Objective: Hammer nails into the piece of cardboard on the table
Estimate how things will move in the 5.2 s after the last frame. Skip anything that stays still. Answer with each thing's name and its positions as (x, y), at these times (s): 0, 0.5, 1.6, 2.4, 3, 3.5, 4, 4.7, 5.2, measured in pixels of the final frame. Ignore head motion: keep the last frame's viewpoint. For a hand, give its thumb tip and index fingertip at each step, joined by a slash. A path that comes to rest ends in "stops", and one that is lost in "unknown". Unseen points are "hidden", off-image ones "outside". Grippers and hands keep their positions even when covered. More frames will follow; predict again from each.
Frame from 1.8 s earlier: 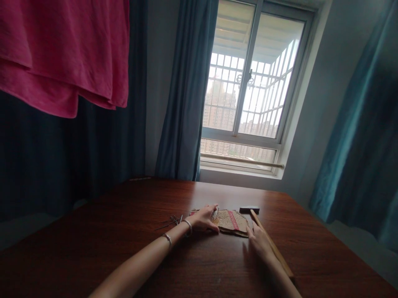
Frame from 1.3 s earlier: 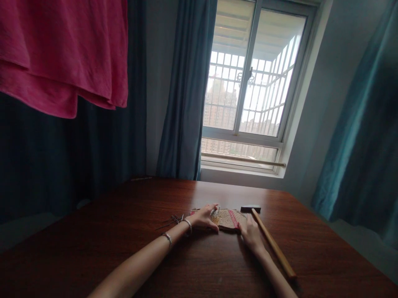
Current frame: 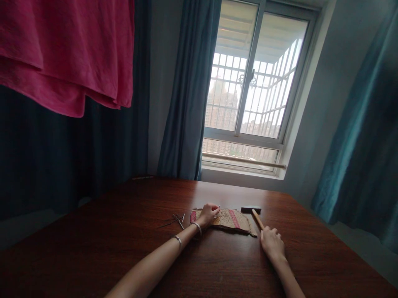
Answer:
wooden-handled hammer: (267, 234) (255, 224) (240, 224) (240, 224) (240, 224) (249, 224) (256, 229) (266, 236) (266, 237)
left hand: (219, 210)/(219, 210) (219, 209)/(219, 212) (219, 210)/(219, 214) (219, 211)/(219, 214) (219, 211)/(219, 214) (221, 212)/(219, 211) (220, 206)/(217, 199) (196, 190)/(196, 195) (169, 219)/(169, 219)
right hand: (264, 230)/(267, 234) (251, 217)/(248, 222) (233, 211)/(233, 219) (233, 211)/(233, 218) (233, 211)/(233, 219) (243, 220)/(243, 224) unknown

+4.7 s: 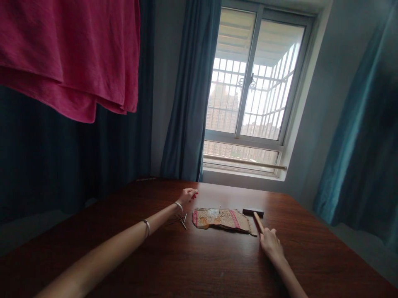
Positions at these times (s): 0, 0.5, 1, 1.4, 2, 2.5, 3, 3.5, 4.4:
thin metal nail: hidden hidden (174, 215) (170, 210) (171, 209) (192, 199) (220, 218) (226, 204) (221, 210)
left hand: (198, 190)/(198, 195) (172, 218)/(172, 218) (169, 216)/(172, 213) (167, 215)/(168, 216) (169, 213)/(170, 214) (192, 201)/(192, 202) (221, 220)/(220, 222) (212, 203)/(216, 200) (220, 206)/(222, 205)
right hand: (263, 233)/(264, 236) (264, 237)/(266, 238) (261, 232)/(262, 229) (259, 229)/(258, 217) (255, 229)/(254, 226) (239, 220)/(236, 220) (222, 218)/(219, 220) (226, 204)/(225, 207) (223, 210)/(220, 211)

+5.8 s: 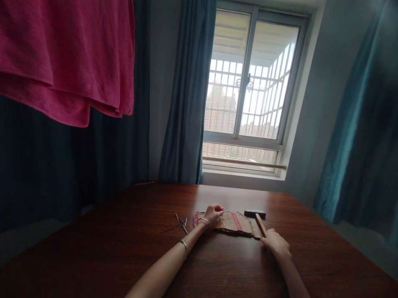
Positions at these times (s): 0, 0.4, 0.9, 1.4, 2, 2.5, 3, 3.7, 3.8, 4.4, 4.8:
wooden-handled hammer: (267, 237) (262, 229) (246, 224) (248, 225) (249, 224) (248, 225) (248, 225) (247, 226) (247, 226) (248, 226) (258, 230)
right hand: (266, 239)/(269, 236) (258, 227)/(259, 230) (244, 219)/(240, 220) stops

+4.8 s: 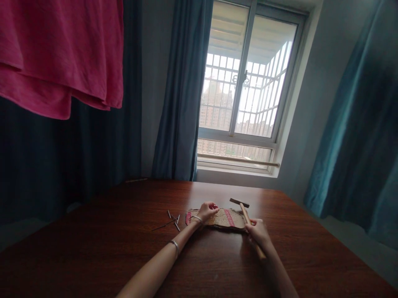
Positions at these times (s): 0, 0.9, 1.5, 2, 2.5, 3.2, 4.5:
thin metal nail: (160, 227) (160, 227) (161, 227) (162, 227) (163, 223) (215, 210) (218, 209)
left hand: (219, 209)/(218, 209) (220, 207)/(217, 200) (181, 206)/(180, 208) (157, 230)/(154, 230) (162, 224)/(160, 226) (216, 210)/(215, 212) (217, 209)/(218, 205)
right hand: (248, 226)/(245, 225) (247, 228)/(249, 228) (247, 228)/(250, 231) (249, 225)/(251, 222) (247, 219)/(246, 216) (217, 208)/(214, 209) (220, 209)/(217, 210)

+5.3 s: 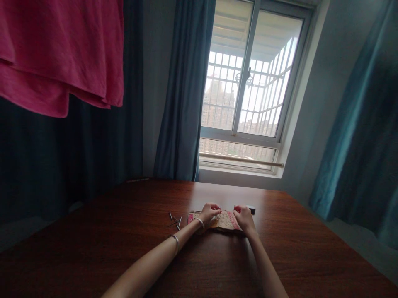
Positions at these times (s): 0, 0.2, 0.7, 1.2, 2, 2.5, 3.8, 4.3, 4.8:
wooden-handled hammer: (253, 232) (253, 232) (254, 231) (243, 228) (244, 229) (244, 229) (241, 232) (245, 230) (251, 234)
left hand: (222, 211)/(221, 210) (222, 212)/(220, 211) (221, 213)/(221, 212) (221, 213)/(220, 212) (221, 214)/(221, 213) (220, 215)/(221, 214) (221, 215)/(221, 214) (221, 215)/(221, 214) (221, 219)/(220, 213)
right hand: (236, 212)/(233, 209) (251, 226)/(251, 218) (252, 229)/(252, 236) (243, 226)/(242, 231) (244, 229)/(244, 237) (244, 228)/(244, 236) (242, 230)/(241, 239) (245, 229)/(245, 236) (250, 238)/(248, 232)

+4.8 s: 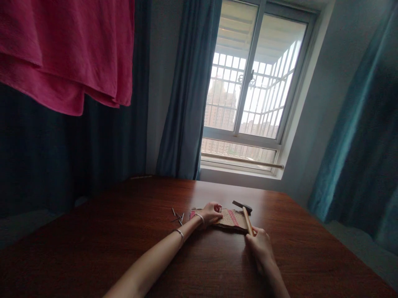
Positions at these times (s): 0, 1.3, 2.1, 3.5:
thin metal nail: (173, 212) (173, 212) (184, 202) (224, 205)
left hand: (222, 216)/(221, 211) (178, 203)/(174, 206) (186, 204)/(183, 206) (219, 195)/(219, 198)
right hand: (250, 235)/(247, 229) (253, 237)/(253, 237) (251, 226)/(249, 221) (225, 205)/(223, 205)

